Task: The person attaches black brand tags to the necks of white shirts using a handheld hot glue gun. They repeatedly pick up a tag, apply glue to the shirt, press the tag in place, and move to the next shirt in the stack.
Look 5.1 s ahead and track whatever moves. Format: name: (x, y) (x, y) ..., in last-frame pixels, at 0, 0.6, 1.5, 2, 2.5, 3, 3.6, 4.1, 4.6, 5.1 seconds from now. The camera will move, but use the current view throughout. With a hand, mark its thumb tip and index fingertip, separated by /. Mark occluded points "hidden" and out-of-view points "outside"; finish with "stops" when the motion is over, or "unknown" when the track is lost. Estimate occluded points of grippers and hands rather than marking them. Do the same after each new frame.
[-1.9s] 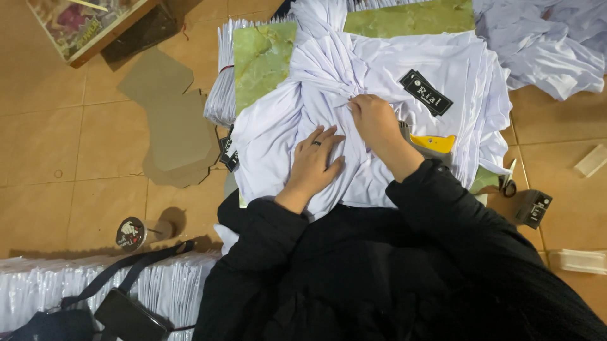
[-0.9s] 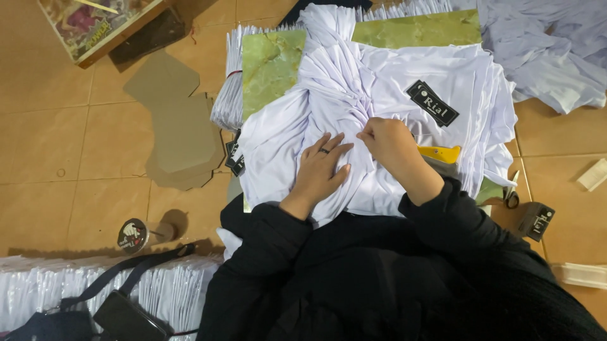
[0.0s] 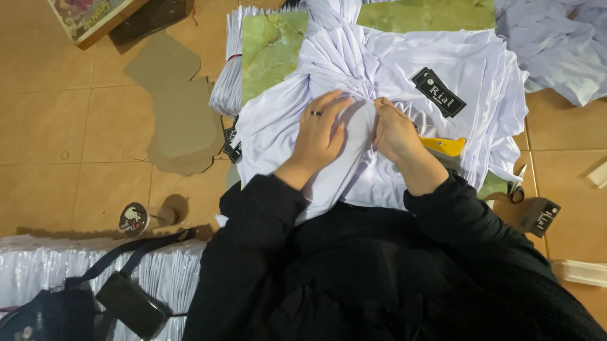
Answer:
grey and yellow tagging gun: (438, 151) (438, 151) (438, 151) (438, 151) (438, 151) (438, 151) (427, 136) (366, 156) (365, 158) (365, 153)
black Rial brand tag: (440, 93) (440, 93) (451, 101) (441, 92) (364, 138) (369, 144) (370, 144) (369, 134) stops
white shirt: (341, 152) (340, 150) (341, 158) (341, 158) (341, 164) (338, 168) (338, 168) (332, 166) stops
left hand: (345, 124)/(352, 101) (358, 109)/(344, 121) (353, 109)/(331, 123) (354, 108)/(335, 123) (354, 111)/(348, 125) (353, 129)/(356, 124) stops
right hand: (379, 107)/(374, 109) (380, 109)/(382, 111) (451, 107)/(464, 110) (450, 102)/(450, 100) (376, 141)/(371, 138) (389, 144)/(391, 129) (437, 159)/(443, 132) (373, 181)/(379, 152) (375, 180)/(378, 153) (370, 175)/(378, 151)

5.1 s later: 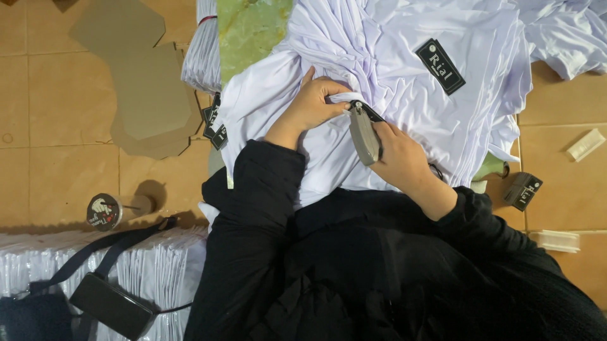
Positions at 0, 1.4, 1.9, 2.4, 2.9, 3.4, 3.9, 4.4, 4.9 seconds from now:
grey and yellow tagging gun: (365, 135) (376, 131) (378, 129) (383, 129) (389, 125) (392, 124) (391, 119) (447, 149) (504, 128)
black Rial brand tag: (370, 113) (367, 108) (377, 106) (377, 107) (381, 104) (387, 99) (384, 99) (295, 106) hidden
white shirt: (326, 150) (327, 147) (336, 154) (337, 158) (343, 157) (346, 159) (343, 162) (311, 140) (308, 130)
left hand: (349, 109)/(354, 96) (341, 111)/(351, 100) (343, 116)/(356, 105) (342, 117)/(356, 109) (344, 118)/(348, 110) (351, 122)/(361, 117) (352, 121)/(355, 115) (257, 76)/(266, 70) (291, 133)/(270, 111)
right hand: (367, 157)/(375, 130) (376, 138)/(375, 129) (383, 116)/(377, 120) (379, 115)/(377, 120) (378, 114)/(378, 120) (381, 119)/(382, 127) (376, 117)/(378, 122) (404, 171)/(414, 154) (439, 150)/(419, 136)

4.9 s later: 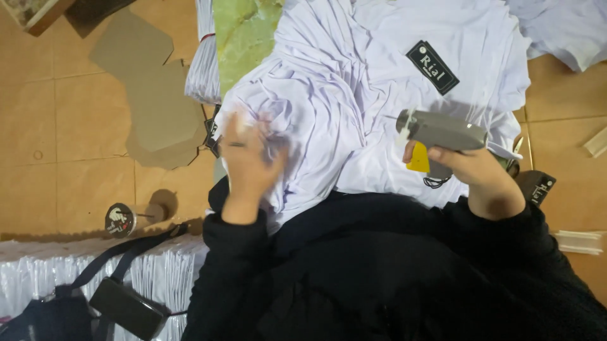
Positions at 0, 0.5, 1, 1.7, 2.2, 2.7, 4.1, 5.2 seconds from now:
grey and yellow tagging gun: (441, 133) (425, 119) (437, 130) stops
white shirt: (294, 137) (259, 149) (245, 122) stops
white shirt: hidden hidden hidden (332, 72) (327, 104) (323, 142) (320, 154) (329, 150)
left hand: (285, 140)/(263, 120) (211, 147)/(213, 131) (300, 139)/(308, 122) (339, 155)/(351, 134) (335, 151)/(348, 138) (338, 99)/(355, 90) (354, 91)/(348, 92) (337, 90)/(335, 102)
right hand: (430, 151)/(409, 137) (423, 143)/(440, 104) (409, 114)/(405, 106) (367, 58)/(366, 46) (353, 108)/(354, 108) (358, 92)/(353, 93) (347, 109)/(350, 101) (437, 78)/(452, 69)

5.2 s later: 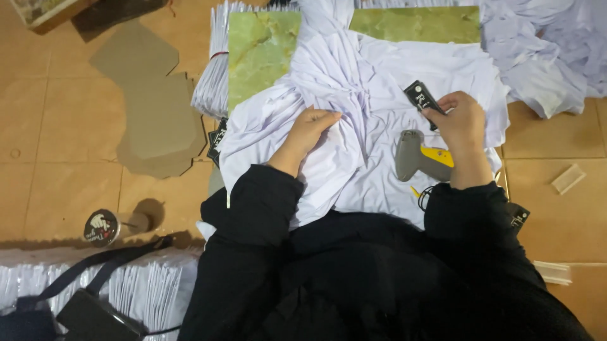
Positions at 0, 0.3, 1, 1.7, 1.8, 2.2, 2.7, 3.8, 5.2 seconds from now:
grey and yellow tagging gun: (422, 158) (422, 158) (422, 158) (422, 158) (422, 158) (422, 158) (415, 158) (357, 165) (356, 158)
black Rial brand tag: (424, 101) (433, 93) (448, 92) (351, 149) (349, 148) (351, 151) (352, 151) (348, 138) (357, 134)
white shirt: (327, 169) (328, 169) (330, 168) (322, 174) stops
left hand: (339, 114)/(337, 125) (337, 113)/(335, 126) (338, 113)/(314, 128) (333, 113)/(335, 126) (334, 113)/(334, 127) (339, 138)/(336, 128) (337, 136)/(337, 126) (342, 138)/(341, 129) (336, 136)/(341, 132)
right hand: (428, 113)/(441, 106) (438, 106)/(448, 107) (456, 96)/(454, 109) (356, 149)/(350, 145) (353, 150)/(347, 145) (355, 152)/(354, 147) (423, 176)/(424, 149) (357, 185)/(364, 161) (369, 159)/(369, 146)

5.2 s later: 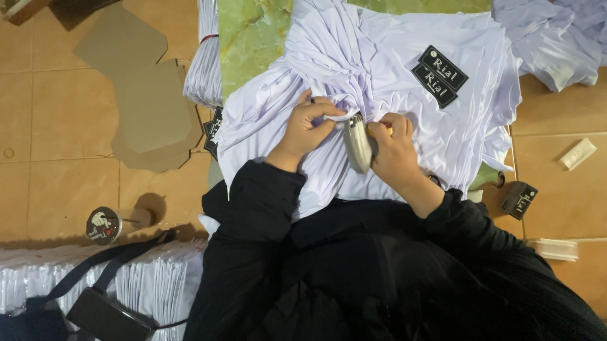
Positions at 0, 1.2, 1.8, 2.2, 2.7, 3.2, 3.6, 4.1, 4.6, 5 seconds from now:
grey and yellow tagging gun: (358, 142) (363, 132) (365, 134) (366, 139) (408, 142) (424, 127) (414, 125) (443, 129) stops
black Rial brand tag: (358, 117) (351, 108) (353, 110) (353, 114) (357, 129) (281, 144) (233, 140) stops
white shirt: (324, 166) (326, 163) (325, 164) (325, 165) (323, 166) (313, 139) (275, 133) stops
white shirt: hidden hidden hidden hidden hidden hidden hidden (335, 86) (337, 65) (339, 90)
left hand: (337, 121)/(342, 116) (338, 115)/(344, 108) (340, 117)/(344, 110) (344, 116)/(344, 109) (343, 114)/(343, 105) (265, 93)/(278, 98) (204, 128)/(211, 138) (335, 175)/(340, 149) (329, 175)/(330, 145) (333, 178)/(336, 152)
right hand: (372, 143)/(372, 130) (360, 141)/(368, 130) (365, 148)/(370, 132) (371, 150)/(372, 131) (396, 145)/(406, 143) (421, 154)/(436, 128) (410, 151)/(429, 119) (370, 126)/(373, 103) (381, 63)/(376, 56) (379, 105)/(375, 94)

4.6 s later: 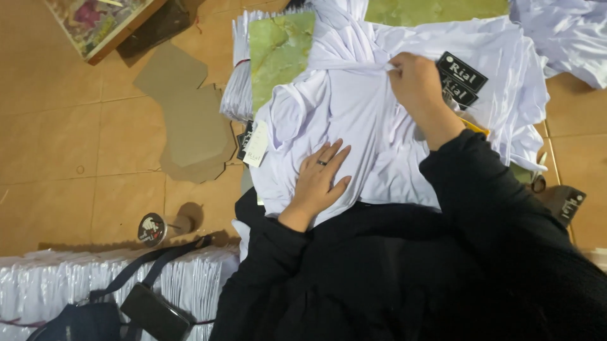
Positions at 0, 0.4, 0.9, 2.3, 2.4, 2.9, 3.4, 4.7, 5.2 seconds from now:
black Rial brand tag: (463, 72) (463, 72) (463, 72) (463, 72) (463, 72) (456, 72) (465, 69) (362, 142) (360, 144)
white shirt: (353, 76) (355, 98) (351, 114) (352, 159) (349, 157) (349, 160) (349, 160) (337, 168) (334, 171)
left hand: (348, 177)/(348, 149) (352, 180)/(354, 156) (351, 180)/(354, 157) (355, 109)/(353, 118) (353, 108)/(350, 120) (352, 108)/(349, 118) (353, 108)/(349, 120) (349, 99)/(347, 115) (350, 125)/(352, 116)
right hand: (395, 70)/(390, 65) (394, 109)/(390, 100) (372, 118)/(373, 116) (374, 135)/(374, 130) (405, 119)/(401, 108) (460, 84)/(475, 77) (474, 80)/(475, 82) (363, 143)/(366, 144) (357, 139)/(371, 113)

